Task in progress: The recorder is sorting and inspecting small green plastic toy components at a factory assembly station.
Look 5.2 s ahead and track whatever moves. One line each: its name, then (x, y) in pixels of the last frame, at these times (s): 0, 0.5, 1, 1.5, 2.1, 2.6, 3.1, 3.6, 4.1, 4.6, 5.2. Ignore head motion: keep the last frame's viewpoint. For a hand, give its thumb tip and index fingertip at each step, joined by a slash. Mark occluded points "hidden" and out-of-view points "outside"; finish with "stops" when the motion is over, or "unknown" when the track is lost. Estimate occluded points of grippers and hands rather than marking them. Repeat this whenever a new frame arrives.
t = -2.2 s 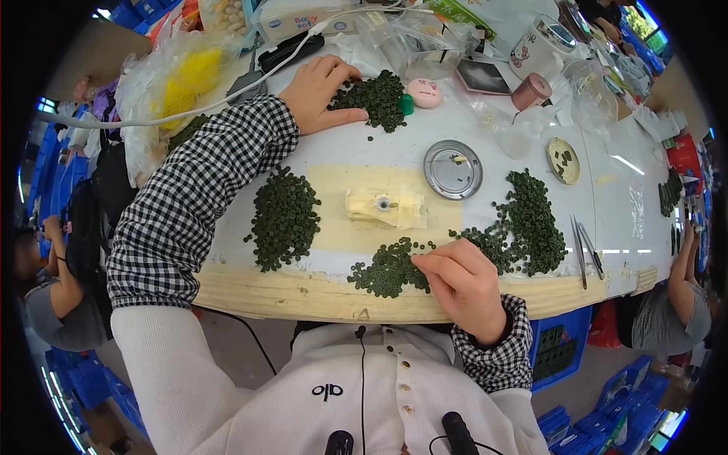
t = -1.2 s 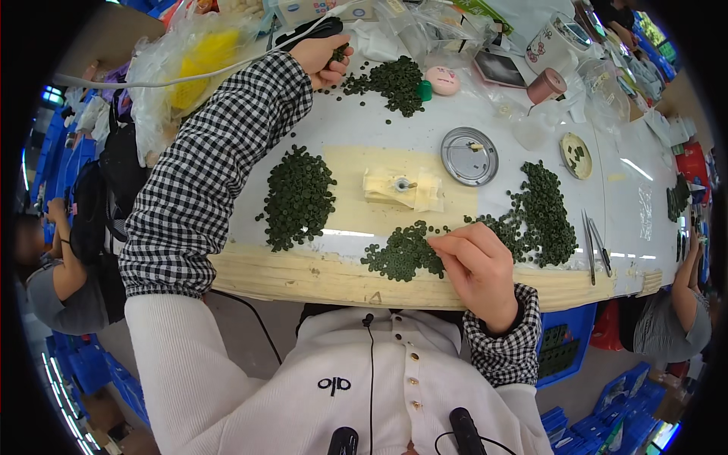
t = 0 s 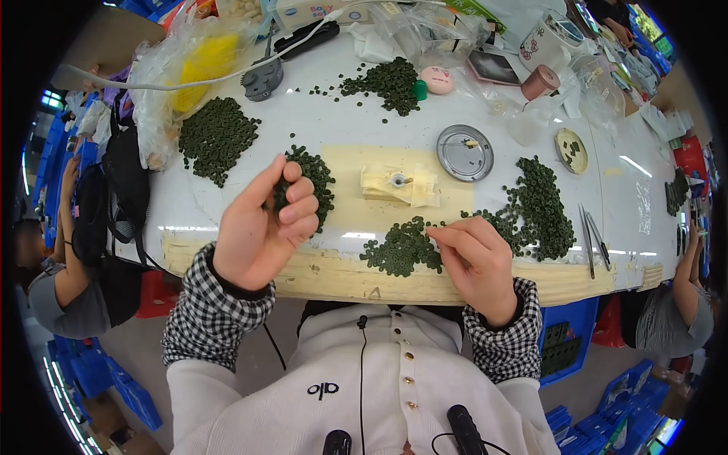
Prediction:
handful of dark green plastic caps: (280, 193) (314, 218) (345, 241) (347, 240) (354, 242) (354, 241) (353, 243) (351, 242) (356, 245) (360, 249) (367, 255)
small green plastic cap: hidden hidden hidden (387, 231) (394, 236) (393, 233) (392, 234) (388, 229) (395, 237) (402, 243) (407, 255)
left hand: (280, 155)/(289, 172) (369, 234)/(386, 240) (370, 231)/(386, 229) (373, 229)/(391, 223) (380, 235)/(395, 225) (380, 235)/(393, 225) (379, 236)/(392, 226) (377, 231)/(390, 221) (381, 237)/(396, 230) (385, 240)/(400, 238) (392, 250)/(404, 253)
right hand: (446, 246)/(440, 234) (444, 245)/(439, 235) (428, 249)/(423, 234) (424, 250)/(421, 239) (423, 244)/(415, 237) (421, 245)/(420, 233) (418, 245)/(424, 236) (414, 246)/(419, 232) (421, 248)/(418, 239) (416, 247)/(418, 236) (414, 263)/(418, 247)

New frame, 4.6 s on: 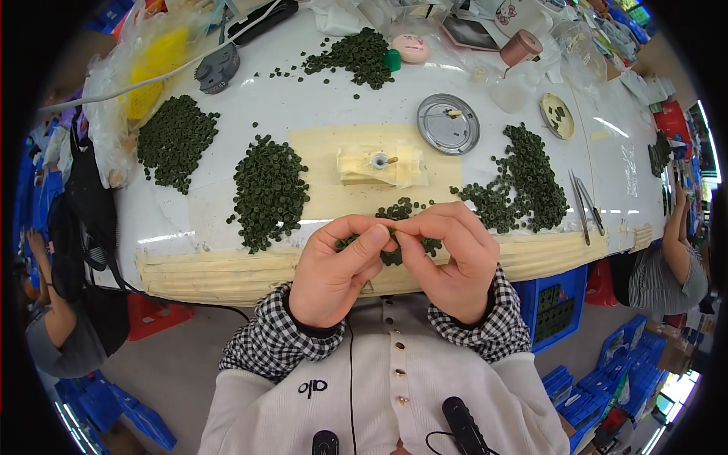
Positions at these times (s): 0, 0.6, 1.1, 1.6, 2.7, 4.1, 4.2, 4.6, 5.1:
handful of dark green plastic caps: (345, 242) (353, 248) (349, 253) (349, 252) (270, 238) (327, 270) (325, 269) (323, 243) (328, 243)
small green plastic cap: (390, 231) (398, 243) (401, 245) (397, 244) hidden hidden hidden hidden hidden
left hand: (371, 229)/(387, 225) (380, 240)/(394, 241) (386, 246)/(397, 246) (386, 249)/(395, 246) (259, 208)/(276, 205) (342, 224)/(370, 212) (340, 224)/(367, 212) (346, 231)/(369, 218) (354, 235)/(370, 220)
right hand: (406, 233)/(408, 221) (406, 250)/(409, 234) (406, 251)/(413, 236) (406, 248)/(410, 237) (423, 243)/(425, 233) (423, 232)/(419, 220) (422, 233)/(417, 223) (421, 240)/(415, 227) (414, 247)/(409, 231)

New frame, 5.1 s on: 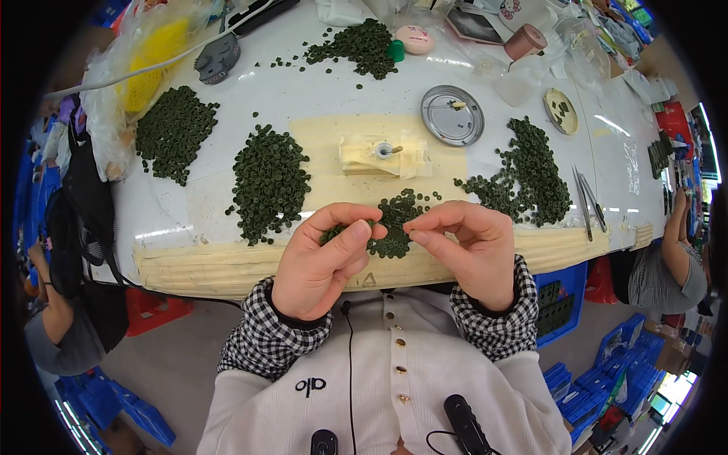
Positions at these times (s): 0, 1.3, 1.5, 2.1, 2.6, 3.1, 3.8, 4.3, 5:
handful of dark green plastic caps: (331, 234) (341, 238) (343, 239) (344, 240) (343, 241) (343, 242) (345, 244) (339, 245) (283, 232)
small green plastic cap: (371, 223) (392, 231) (394, 232) (396, 236) (396, 236) (392, 234) (395, 234) (389, 235) hidden
left hand: (358, 227)/(374, 211) (379, 239)/(382, 222) (380, 235)/(388, 223) (383, 236)/(390, 227) (382, 235)/(396, 233) (380, 237)/(392, 235) (383, 239)/(390, 237) (377, 237)/(385, 235) (280, 202)/(298, 187)
right hand: (418, 239)/(414, 223) (407, 228)/(410, 218) (409, 228)/(409, 220) (409, 243)/(404, 228) (410, 241)/(411, 229) (404, 242)/(408, 225) (405, 241)/(409, 230) (400, 240)/(395, 224) (414, 223)/(418, 215)

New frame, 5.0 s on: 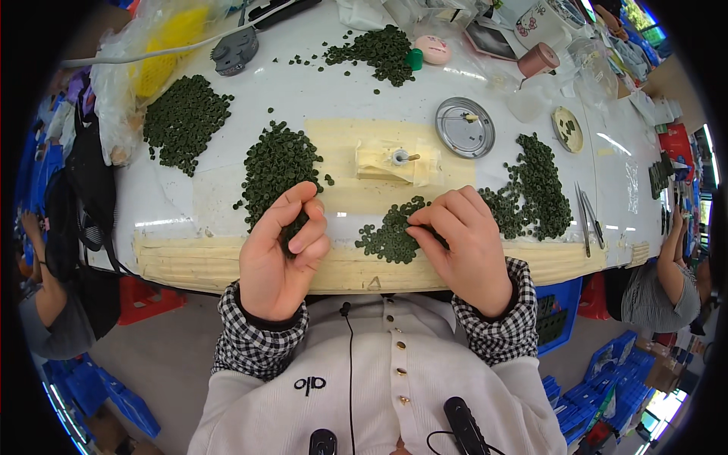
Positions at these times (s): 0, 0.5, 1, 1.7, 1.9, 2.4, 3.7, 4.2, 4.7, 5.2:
handful of dark green plastic caps: (292, 231) (346, 245) (354, 251) (359, 250) (352, 242) hidden (352, 237) (364, 245) (356, 248) (355, 249)
small green plastic cap: hidden hidden hidden hidden hidden hidden (396, 230) (406, 247) (404, 243) (403, 242)
left hand: (292, 200)/(311, 186) (346, 209)/(375, 210) (356, 210)/(387, 230) (368, 213)/(391, 224) (370, 212)/(392, 220) (369, 213)/(398, 213) (382, 232)/(384, 225) (394, 246)/(400, 243) stops
right hand: (421, 230)/(427, 223) (428, 232)/(429, 224) (432, 233)/(432, 222) (431, 239)/(425, 222) (434, 237)/(428, 221) (425, 236)/(426, 225) (408, 242)/(413, 230) (413, 254)/(418, 240) (416, 248)/(421, 237) (414, 249)/(414, 236)

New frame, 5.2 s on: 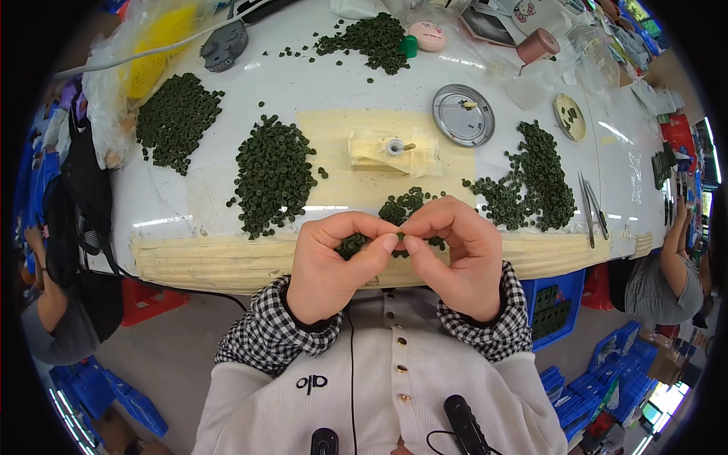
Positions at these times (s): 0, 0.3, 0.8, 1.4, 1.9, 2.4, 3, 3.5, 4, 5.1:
handful of dark green plastic caps: (350, 245) (330, 240) (297, 233) (353, 250) (346, 256) (349, 246) (352, 232) (352, 233) (354, 232) (351, 242)
small green plastic cap: (400, 235) (371, 210) hidden hidden hidden hidden hidden hidden hidden hidden
small green plastic cap: hidden hidden hidden hidden hidden hidden (390, 225) (392, 225) (396, 224) (404, 233)
thin green plastic disc: hidden hidden hidden hidden (413, 223) (408, 215) (402, 227) (406, 224) (398, 224) (404, 233)
left hand: (390, 240)/(394, 236) (353, 215)/(367, 212) (292, 192)/(315, 181) (365, 213)/(396, 201) (367, 213)/(393, 201) (371, 215)/(397, 209) (375, 228)/(390, 212) (378, 231)/(389, 216) (379, 225)/(389, 216) (389, 233)/(404, 234)
right hand: (411, 242)/(411, 230) (421, 224)/(424, 207) (417, 218)/(424, 212) (430, 218)/(430, 205) (427, 230)/(422, 214) (427, 232)/(423, 218) (414, 236)/(413, 221) (420, 232)/(420, 221) (408, 232)/(412, 220) (414, 238)/(418, 224)

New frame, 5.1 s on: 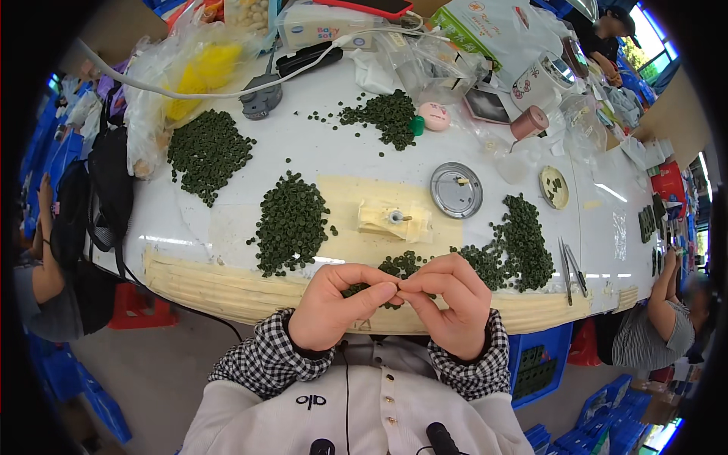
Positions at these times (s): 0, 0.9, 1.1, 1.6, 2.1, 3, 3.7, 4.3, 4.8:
handful of dark green plastic caps: (354, 290) (344, 284) (338, 283) (325, 280) (339, 283) hidden (347, 276) stops
small green plastic cap: (398, 287) (386, 274) hidden hidden hidden hidden hidden hidden hidden
thin green plastic disc: (398, 287) (386, 274) hidden hidden hidden hidden hidden hidden hidden
left hand: (386, 285)/(398, 288) (368, 275)/(378, 275) (321, 246)/(336, 248) (330, 253)/(349, 240) (341, 251)/(370, 255) (363, 272)/(379, 260) (367, 275)/(380, 261) (368, 275)/(384, 263) (370, 280)/(384, 267)
right hand: (406, 292)/(411, 280) (403, 285)/(406, 268) (418, 278)/(421, 267) (399, 277)/(406, 274) (415, 278)/(414, 269) (417, 279)/(418, 272) (410, 292)/(407, 276) stops

